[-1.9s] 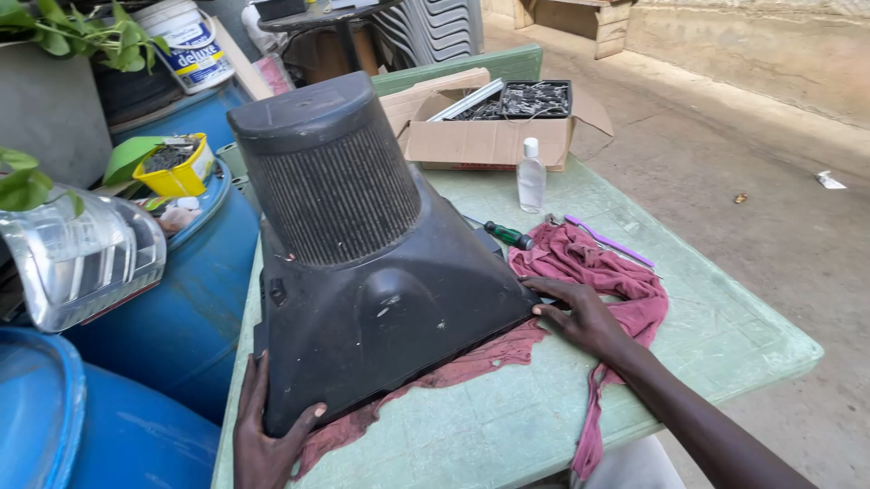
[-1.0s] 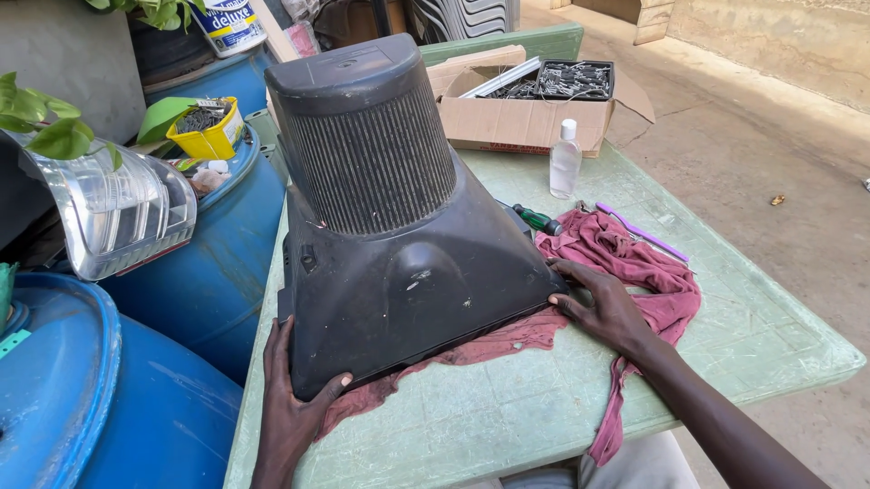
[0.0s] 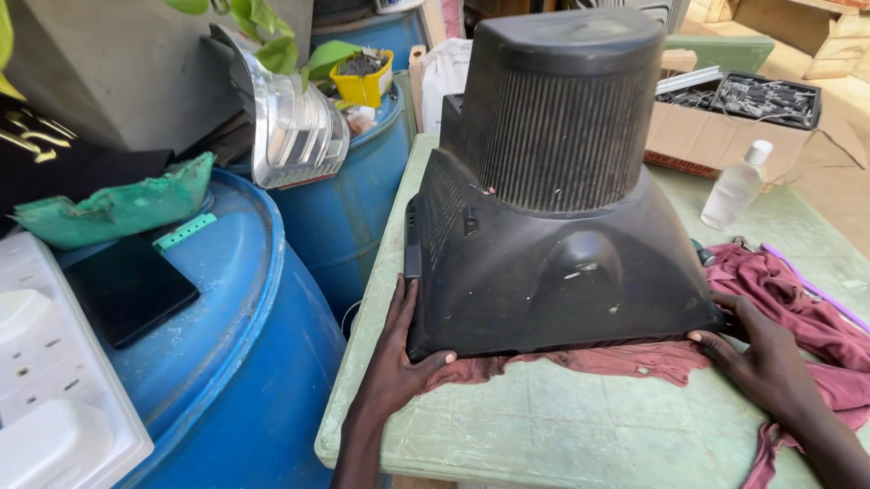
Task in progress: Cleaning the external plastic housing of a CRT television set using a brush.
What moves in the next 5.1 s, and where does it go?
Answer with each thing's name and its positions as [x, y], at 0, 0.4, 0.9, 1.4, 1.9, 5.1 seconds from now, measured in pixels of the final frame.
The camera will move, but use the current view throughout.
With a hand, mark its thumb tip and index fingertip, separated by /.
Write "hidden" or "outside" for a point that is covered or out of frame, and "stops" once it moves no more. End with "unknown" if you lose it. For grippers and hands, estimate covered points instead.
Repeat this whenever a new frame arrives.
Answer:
black CRT television: [555, 211] [564, 206] [564, 196] [565, 192] [573, 207] hidden
left hand: [460, 358]/[413, 276] [462, 355]/[398, 281] [433, 362]/[404, 300] [448, 390]/[415, 332] [413, 326]/[401, 293] [373, 283]/[364, 253]
right hand: [693, 335]/[709, 297] [700, 342]/[714, 302] [715, 333]/[731, 303] [714, 315]/[731, 275] [706, 287]/[735, 273] unknown

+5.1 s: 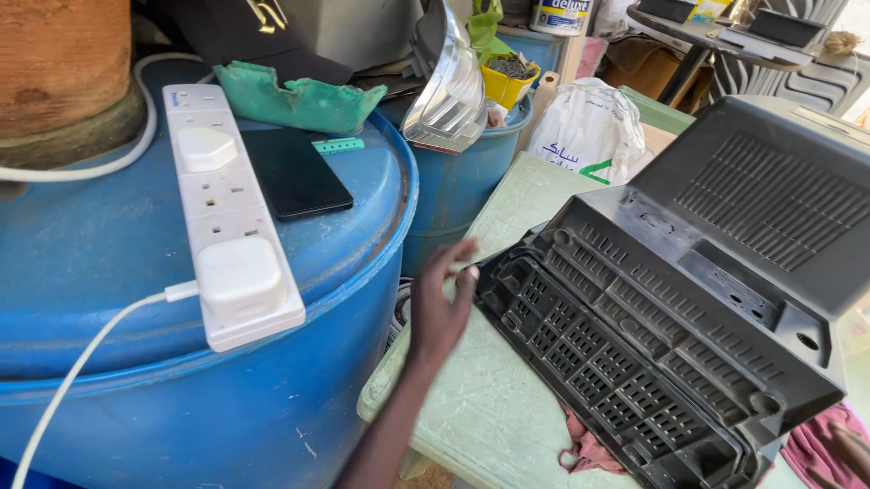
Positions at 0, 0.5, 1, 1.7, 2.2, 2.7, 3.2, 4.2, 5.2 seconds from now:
black CRT television: hidden [699, 282] [692, 282] [682, 295] [685, 272] [689, 267] [681, 265] [706, 272] [701, 266]
left hand: [475, 278]/[481, 248] [476, 294]/[478, 256] [486, 290]/[494, 256] [495, 293]/[499, 263] [502, 298]/[504, 264] [508, 306]/[508, 262] [534, 320]/[518, 257] [580, 312]/[570, 248] [582, 290]/[574, 254]

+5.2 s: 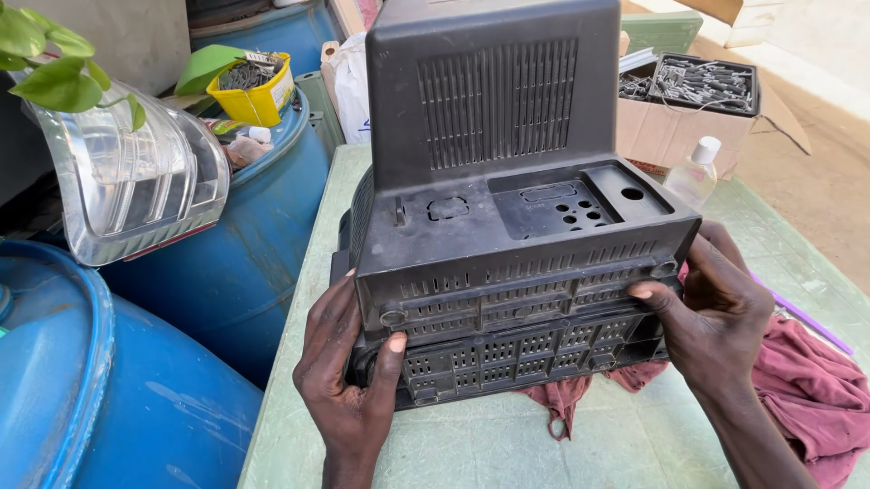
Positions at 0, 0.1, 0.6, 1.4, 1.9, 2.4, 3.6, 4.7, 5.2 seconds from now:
black CRT television: [506, 217] [508, 218] [506, 217] [506, 215] [502, 215] [500, 219] [484, 219] [491, 212] [498, 215]
left hand: [403, 331]/[375, 288] [401, 332]/[375, 291] [455, 364]/[373, 283] [451, 351]/[370, 286] stops
right hand: [633, 290]/[651, 234] [634, 289]/[653, 231] [631, 291]/[654, 231] [628, 290]/[651, 233] [627, 289]/[651, 230] [627, 291]/[653, 230] [611, 326]/[628, 252] [599, 320]/[586, 185] [601, 337]/[589, 186]

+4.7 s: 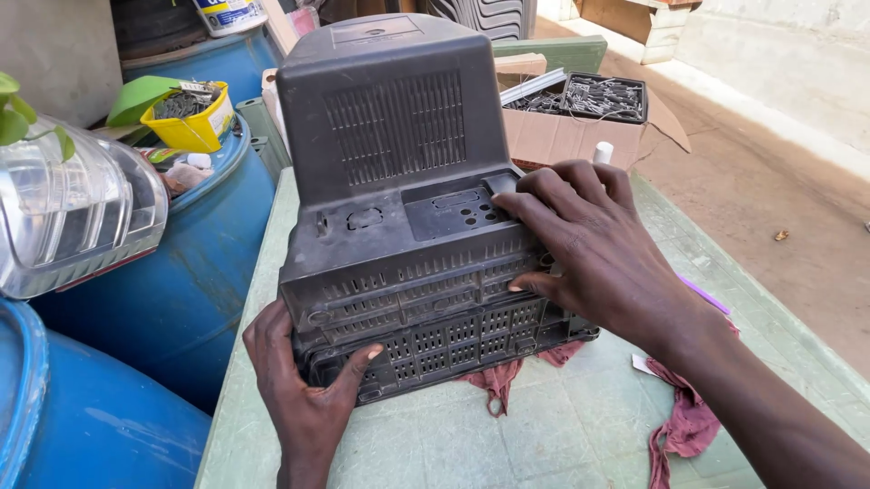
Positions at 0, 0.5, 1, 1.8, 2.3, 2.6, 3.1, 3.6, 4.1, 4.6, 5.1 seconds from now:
left hand: [383, 348]/[309, 302] [387, 350]/[309, 300] [391, 353]/[310, 299] [395, 351]/[310, 299] [396, 351]/[303, 299] [397, 349]/[308, 301] [398, 350]/[287, 313] [394, 348]/[298, 308] stops
right hand: [513, 308]/[491, 192] [518, 323]/[491, 193] [521, 324]/[496, 214] [507, 298]/[501, 217] [518, 300]/[513, 219] [516, 298]/[513, 219] [519, 296]/[516, 217] [515, 302]/[510, 226] stops

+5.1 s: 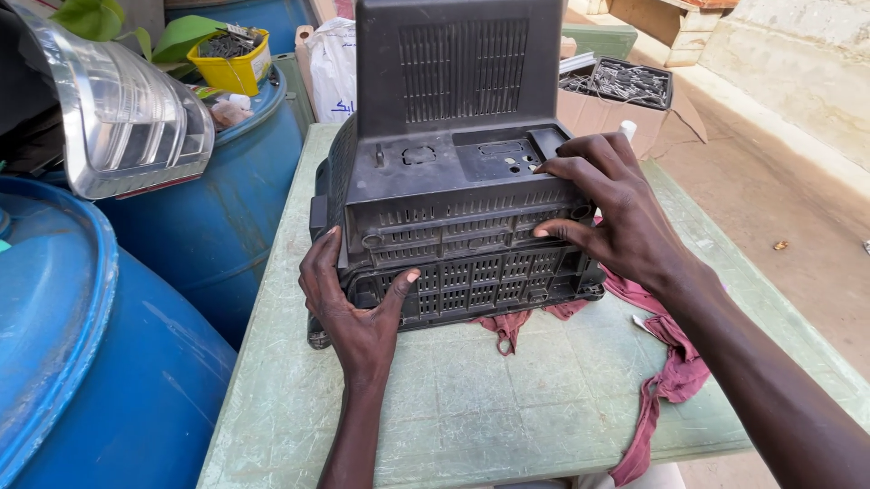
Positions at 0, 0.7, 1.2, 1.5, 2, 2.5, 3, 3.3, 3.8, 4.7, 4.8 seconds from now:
black CRT television: [455, 166] [454, 166] [461, 167] [462, 170] [460, 172] [472, 169] [465, 173] [450, 181] stops
left hand: [419, 276]/[342, 232] [420, 274]/[342, 231] [421, 273]/[343, 230] [421, 274]/[345, 234] [408, 290]/[340, 241] [344, 360]/[317, 291] [352, 347]/[313, 282] [345, 334]/[317, 291] [334, 331]/[320, 313] [335, 331]/[321, 329] [335, 331]/[320, 331]
right hand: [535, 239]/[543, 167] [562, 261]/[538, 160] [562, 254]/[550, 168] [562, 256]/[549, 170] [562, 264]/[551, 176] [552, 237]/[575, 168] [425, 336]/[415, 309] [401, 338]/[389, 297] [398, 324]/[388, 287] [394, 302]/[395, 292] [394, 303]/[394, 294]

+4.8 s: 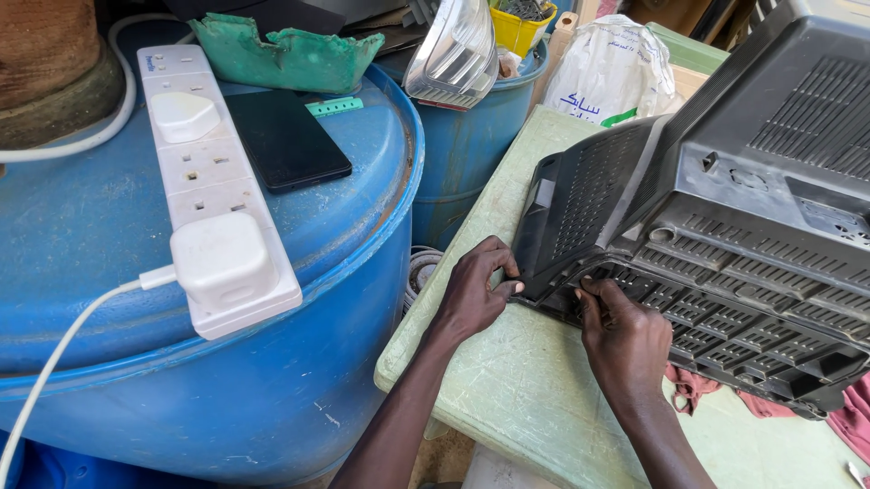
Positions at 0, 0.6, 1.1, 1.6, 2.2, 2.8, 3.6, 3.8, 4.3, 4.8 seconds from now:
black CRT television: [723, 215] [725, 214] [723, 216] [717, 218] [738, 221] [756, 206] [744, 198] [723, 199] [700, 196] [703, 198]
left hand: [519, 289]/[511, 281] [552, 313]/[515, 285] [550, 306]/[511, 284] [521, 292]/[508, 277] [521, 290]/[514, 273] [519, 289]/[517, 273] [526, 286]/[517, 267] [524, 288]/[513, 272] stops
right hand: [586, 294]/[589, 287] [584, 298]/[589, 288] [584, 296]/[589, 286] [585, 295]/[588, 285] [587, 299]/[582, 287] [865, 381]/outside [673, 331]/[694, 290] [703, 319]/[693, 292] [708, 312]/[697, 291] [708, 314]/[696, 285]

